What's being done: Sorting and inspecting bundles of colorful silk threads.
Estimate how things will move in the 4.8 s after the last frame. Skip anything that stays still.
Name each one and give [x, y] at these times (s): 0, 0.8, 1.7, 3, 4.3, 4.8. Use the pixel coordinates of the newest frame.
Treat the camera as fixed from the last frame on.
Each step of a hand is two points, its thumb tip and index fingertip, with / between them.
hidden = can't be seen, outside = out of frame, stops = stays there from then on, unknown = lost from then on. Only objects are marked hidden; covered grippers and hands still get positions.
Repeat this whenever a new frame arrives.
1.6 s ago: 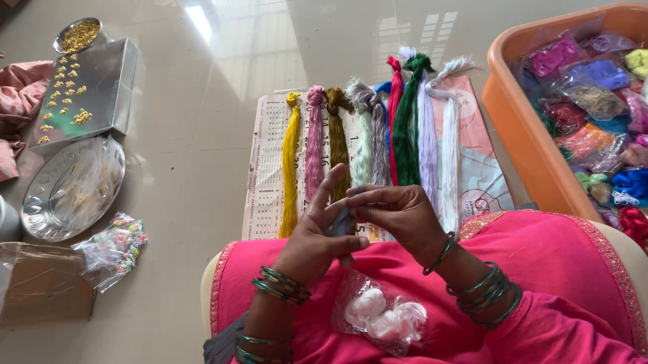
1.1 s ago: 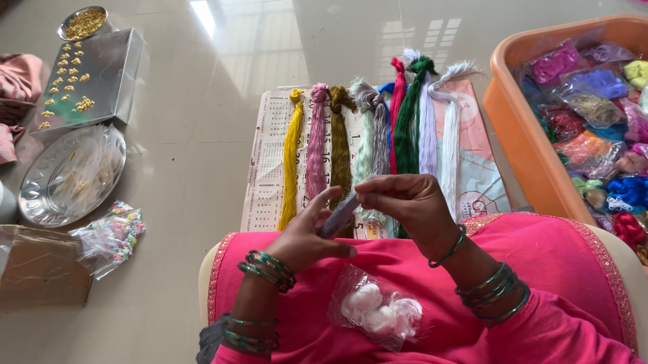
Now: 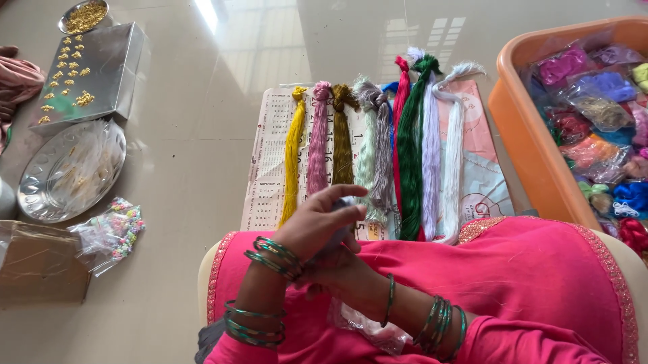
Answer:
gray silk thread bundle: [329, 241] [330, 256] [357, 230] [349, 214] [352, 223] [356, 235]
left hand: [359, 210]/[366, 194] [344, 270]/[340, 258] [366, 242]/[370, 243] [357, 230]/[365, 212] [356, 256]/[354, 212] [358, 247]/[353, 209]
right hand: [304, 278]/[297, 267] [357, 226]/[347, 229] [387, 189]/[368, 199] [365, 211]/[355, 222] [348, 236]/[343, 238] [365, 218]/[356, 223]

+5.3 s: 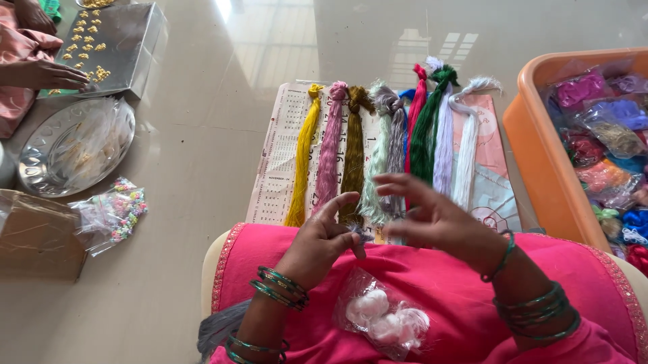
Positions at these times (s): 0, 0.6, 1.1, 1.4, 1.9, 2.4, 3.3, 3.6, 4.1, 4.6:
gray silk thread bundle: [354, 239] [329, 246] [311, 225] [230, 226] [258, 168] [311, 94] [297, 92] [290, 79] [317, 77] [294, 149]
left hand: [357, 236]/[356, 196] [349, 238]/[336, 182] [325, 244]/[321, 177] [246, 253]/[252, 232] [171, 288]/[176, 277] [219, 217]/[223, 215] [145, 248]/[139, 230] [151, 266]/[149, 250] [157, 246]/[157, 230] [269, 186]/[198, 71]
right hand: [393, 222]/[384, 176] [351, 256]/[345, 209] [344, 211]/[336, 205] [271, 144]/[287, 131] unknown

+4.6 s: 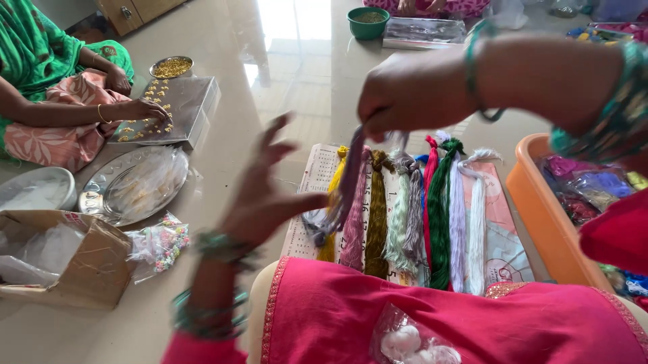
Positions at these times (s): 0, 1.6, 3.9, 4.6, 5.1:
gray silk thread bundle: [349, 177] [368, 180] [328, 261] [340, 210] [329, 270]
left hand: [330, 202]/[289, 120] [227, 224]/[222, 199] [96, 318]/[101, 306] [282, 275]/[295, 258] outside/[166, 355]
right hand: [366, 133]/[385, 138] [421, 83]/[435, 92] [477, 181]/[475, 176] [467, 145]/[461, 143] [461, 186]/[448, 182]

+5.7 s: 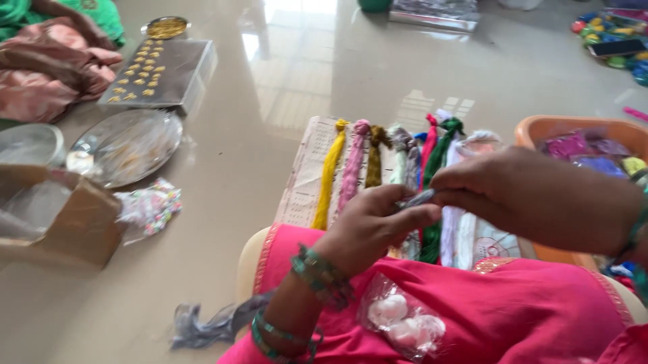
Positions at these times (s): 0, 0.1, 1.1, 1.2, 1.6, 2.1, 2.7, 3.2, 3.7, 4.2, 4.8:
gray silk thread bundle: [304, 273] [316, 268] [389, 230] [401, 226] [406, 231] [335, 277] [334, 281] [318, 279] [409, 248] [422, 245] [415, 249]
left hand: [427, 212]/[425, 210] [419, 219]/[413, 231] [411, 237]/[415, 240] [411, 235]/[417, 243] [418, 238]/[426, 239] [414, 258]/[419, 227] [444, 260]/[437, 260] [437, 251]/[435, 258] [431, 217]/[413, 261] [445, 212]/[451, 266] [432, 203]/[434, 272]
right hand: [433, 210]/[432, 199] [428, 223]/[420, 212] [447, 226]/[423, 217] [462, 218]/[440, 205] [491, 225]/[472, 216] [428, 246]/[403, 243] [474, 237]/[473, 239] [509, 220]/[497, 186] [463, 254]/[444, 242] [493, 249]/[471, 203] [460, 256]/[442, 249]

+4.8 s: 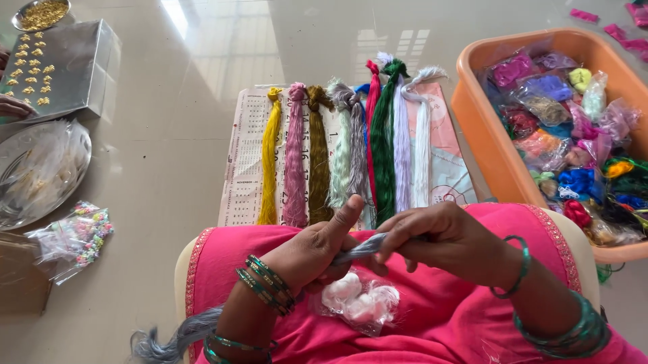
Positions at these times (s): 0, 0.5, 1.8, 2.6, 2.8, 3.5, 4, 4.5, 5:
gray silk thread bundle: [346, 256] [344, 251] [346, 246] [282, 270] [286, 260] [210, 339] [213, 339] [215, 337] [234, 326]
left hand: [354, 202]/[372, 275] [352, 197]/[377, 269] [350, 261]/[367, 263] [290, 237]/[309, 246] [294, 221]/[323, 227] [326, 253]/[342, 271] [322, 247]/[337, 261] [329, 259]/[332, 255] [338, 256]/[329, 235]
right hand: [395, 253]/[376, 249] [417, 247]/[395, 193] [425, 216]/[421, 235] [397, 229]/[392, 236] [347, 307]/[356, 303] [360, 268]/[341, 258] [352, 260]/[340, 257] [353, 270]/[354, 272] [362, 245]/[359, 266]

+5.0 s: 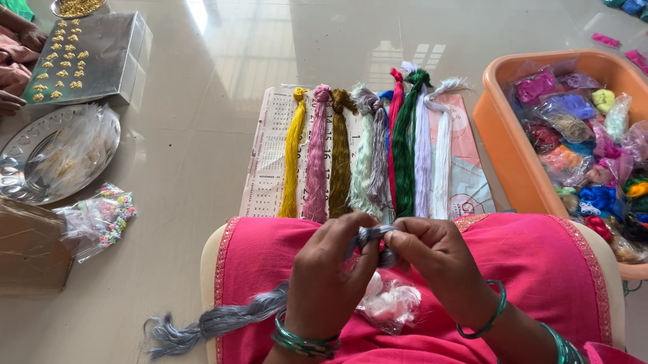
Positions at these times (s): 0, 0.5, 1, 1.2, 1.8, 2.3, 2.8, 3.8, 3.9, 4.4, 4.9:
gray silk thread bundle: [268, 303] [263, 313] [250, 315] [249, 314] [260, 314] stops
left hand: [374, 242]/[367, 221] [362, 232]/[369, 235] [352, 232]/[366, 235] [343, 227]/[360, 230] [352, 229]/[359, 232] [354, 229]/[364, 232] [350, 226]/[359, 229] [356, 229]/[363, 231] [358, 230]/[365, 232] [361, 232]/[367, 234] [354, 230]/[360, 234]
right hand: [392, 235]/[388, 255] [391, 239]/[386, 249] [382, 237]/[370, 242] [395, 230]/[389, 210] [374, 254]/[373, 232] [386, 242]/[378, 247] [407, 235]/[400, 225] [407, 235]/[394, 207] [391, 241]/[379, 200] [379, 254]/[374, 225] [387, 252]/[376, 239]

